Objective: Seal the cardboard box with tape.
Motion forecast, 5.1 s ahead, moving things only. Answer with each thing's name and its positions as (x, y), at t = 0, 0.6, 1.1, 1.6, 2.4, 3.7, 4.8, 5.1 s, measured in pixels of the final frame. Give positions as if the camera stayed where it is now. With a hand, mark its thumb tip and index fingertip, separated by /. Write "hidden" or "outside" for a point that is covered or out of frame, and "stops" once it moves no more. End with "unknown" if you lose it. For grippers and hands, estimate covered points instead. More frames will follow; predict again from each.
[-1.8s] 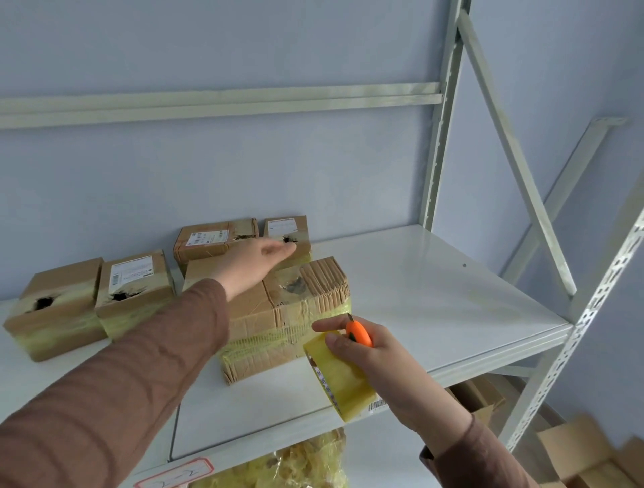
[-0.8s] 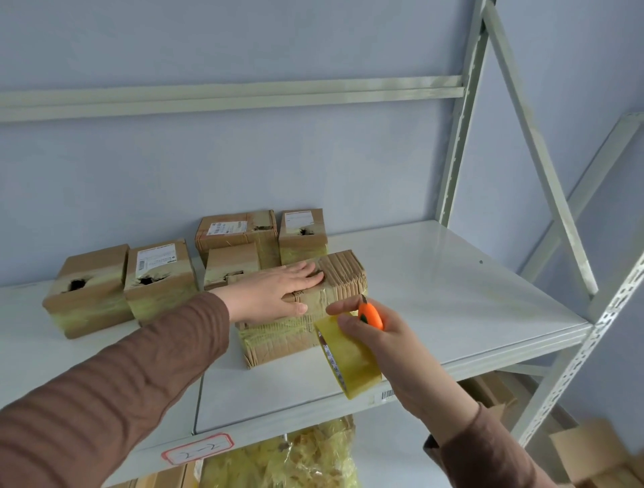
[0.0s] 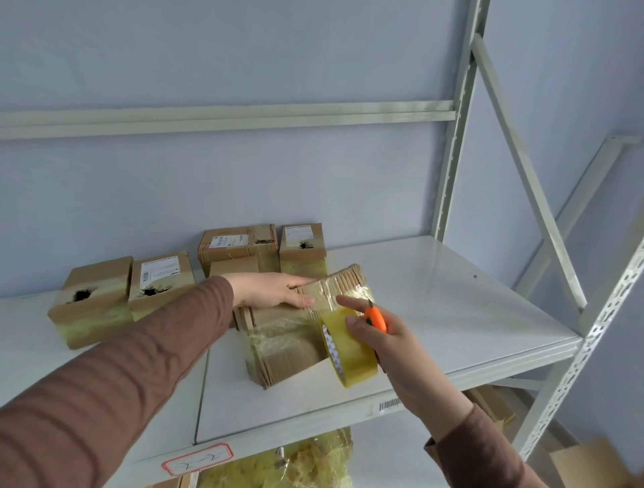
long taped cardboard box: (304, 325) (292, 333) (303, 312) stops
yellow tape roll: (349, 347) (311, 283) (343, 356) (337, 362) (348, 370) (337, 384) (332, 356) (349, 322)
orange carrot-shaped cutter: (375, 320) (344, 297) (368, 339) (366, 344) (381, 304) (345, 288) (392, 308) (387, 318)
left hand: (315, 300)/(322, 280) (308, 330)/(306, 281) (315, 334)/(325, 294) (307, 322)/(323, 280) (335, 330)/(342, 340) (332, 346)/(353, 358) (321, 308)/(340, 311) (325, 256)/(338, 260)
right hand: (345, 319)/(336, 299) (322, 295)/(319, 297) (340, 337)/(358, 352) (337, 342)/(336, 354) (363, 311)/(375, 299) (339, 293)/(335, 280) (371, 295)/(371, 306) (362, 311)/(355, 274)

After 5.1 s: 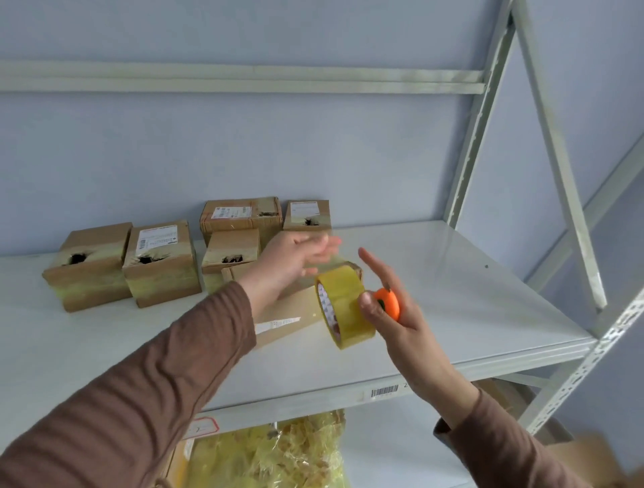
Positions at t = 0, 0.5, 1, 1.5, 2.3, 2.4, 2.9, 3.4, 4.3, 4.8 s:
long taped cardboard box: (292, 305) (292, 305) (292, 305) (292, 305) (292, 305) (310, 292) (298, 296) (302, 300) (300, 282) (306, 292)
yellow tape roll: (345, 306) (361, 340) (357, 341) (356, 341) (360, 343) (359, 342) (338, 259) (330, 252) (341, 288) (328, 266)
orange carrot-shaped cutter: (386, 305) (379, 300) (372, 304) (371, 305) (381, 311) (381, 314) (376, 244) (365, 253) (378, 281) (364, 288)
left hand: (327, 234)/(341, 239) (301, 227)/(297, 235) (272, 253)/(262, 222) (309, 243)/(289, 266) (319, 296)/(309, 253) (304, 322)/(307, 261) (294, 260)/(317, 243) (306, 284)/(315, 258) (296, 256)/(318, 237) (310, 303)/(314, 248)
right hand: (359, 295)/(355, 255) (347, 299)/(340, 297) (344, 302)/(337, 302) (343, 304)/(338, 303) (353, 306)/(344, 300) (354, 310)/(342, 299) (351, 245)/(342, 222) (336, 243)/(332, 253) (351, 274)/(344, 279) (339, 284)/(328, 274)

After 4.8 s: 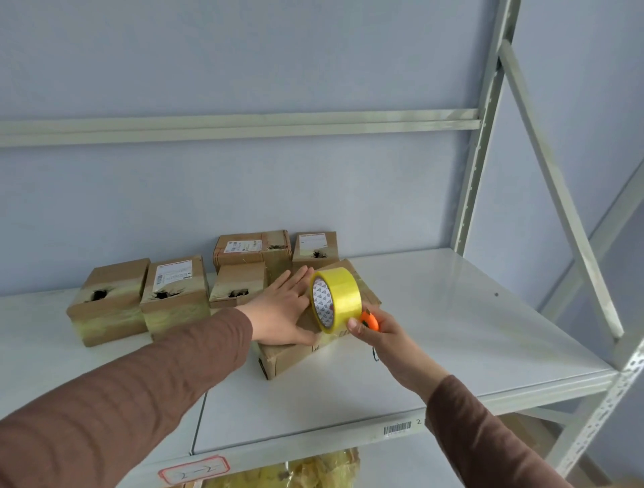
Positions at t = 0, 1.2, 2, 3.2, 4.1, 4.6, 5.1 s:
long taped cardboard box: (314, 327) (307, 324) (315, 310) stops
yellow tape roll: (335, 300) (344, 305) (343, 337) (357, 390) (363, 393) (324, 406) (262, 429)
orange carrot-shaped cutter: (370, 322) (382, 302) (374, 340) (379, 375) (352, 309) (361, 304) (289, 340)
left hand: (318, 337)/(322, 281) (307, 291)/(332, 268) (317, 319)/(339, 292) (349, 339)/(358, 355) (349, 344)/(367, 354) (329, 344)/(344, 362) (290, 358)/(296, 383)
right hand: (347, 318)/(335, 308) (356, 289)/(346, 297) (347, 330)/(343, 340) (349, 368)/(365, 391) (350, 313)/(353, 305) (353, 313)/(352, 308) (277, 344)/(284, 342)

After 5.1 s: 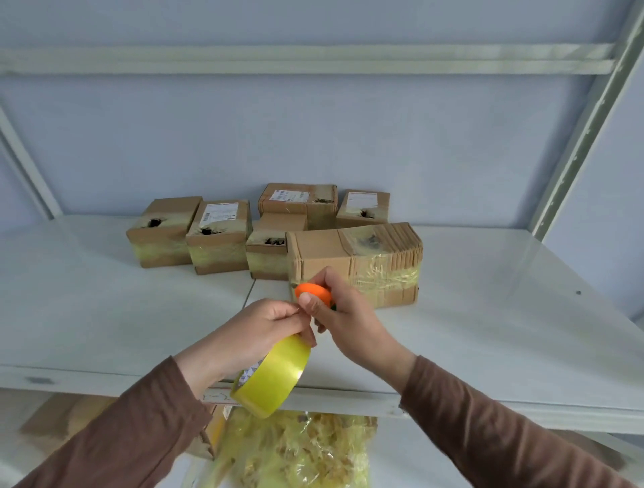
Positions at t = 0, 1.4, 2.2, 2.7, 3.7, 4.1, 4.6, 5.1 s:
long taped cardboard box: (354, 264) (354, 264) (354, 271) (361, 268) (378, 295) (375, 293) (374, 289) (366, 300)
yellow tape roll: (272, 375) (187, 303) stops
orange carrot-shaped cutter: (313, 295) (238, 303) stops
left hand: (311, 313)/(314, 339) (248, 278)/(264, 227) (367, 237)/(364, 254) (363, 282)/(365, 249) (361, 300)/(385, 257) (369, 283)/(385, 263) (314, 236)/(317, 242) (311, 278)/(300, 242)
right hand: (300, 296)/(308, 296) (265, 280)/(272, 273) (372, 271)/(391, 250) (373, 269)/(390, 251) (403, 300)/(391, 253) (398, 294)/(384, 263) (465, 240)/(433, 260) (435, 287)/(445, 260)

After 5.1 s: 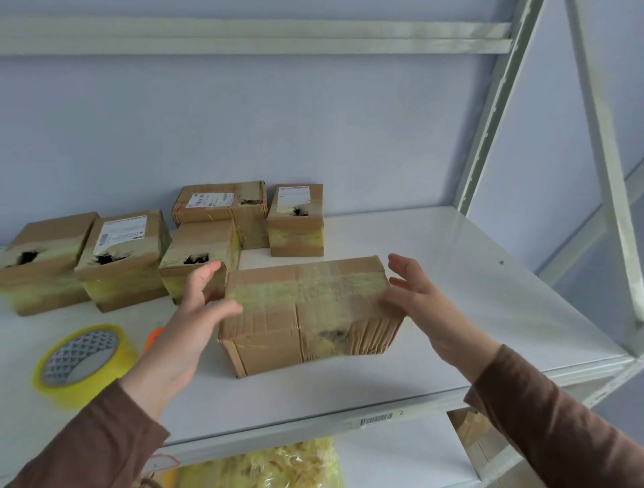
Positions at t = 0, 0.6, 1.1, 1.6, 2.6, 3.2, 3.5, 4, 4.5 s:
long taped cardboard box: (310, 314) (309, 314) (310, 299) (313, 297) (313, 314) (311, 315) (311, 316) (327, 325) (309, 328)
left hand: (243, 302)/(226, 259) (261, 292)/(244, 272) (247, 295)/(265, 275) (318, 293)/(317, 250) (247, 309)/(246, 287) (256, 297)/(245, 264) (251, 302)/(249, 297) (297, 333)/(278, 307) (189, 346)/(189, 307)
right hand: (379, 287)/(385, 256) (353, 279)/(363, 255) (380, 284)/(374, 264) (327, 294)/(321, 255) (377, 294)/(383, 288) (358, 292)/(361, 268) (355, 270)/(354, 255) (313, 270)/(319, 239) (268, 288)/(264, 252)

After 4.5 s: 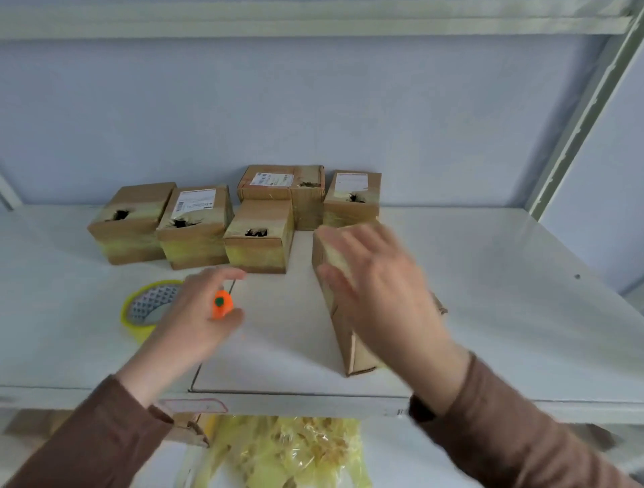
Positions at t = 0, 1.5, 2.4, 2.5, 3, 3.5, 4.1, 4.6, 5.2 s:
yellow tape roll: (153, 309) (286, 323) (383, 284) (385, 291) (396, 286) (425, 276) (451, 345) (449, 371) (441, 375)
orange carrot-shaped cutter: (221, 304) (371, 288) (456, 322) (458, 327) (447, 323) (477, 302) (493, 285) (472, 319) (460, 330)
left hand: (245, 310)/(248, 275) (294, 248)/(306, 260) (358, 192)/(366, 194) (360, 195)/(372, 189) (383, 192)/(378, 189) (375, 132)/(378, 154) (357, 150)/(358, 163) (358, 199)/(356, 207) (330, 220)/(333, 222)
right hand: (325, 265)/(325, 230) (338, 275)/(332, 236) (398, 303)/(395, 223) (405, 310)/(398, 228) (403, 303)/(392, 229) (423, 289)/(422, 220) (441, 270)/(419, 260) (429, 315)/(409, 297) (417, 326)/(407, 322)

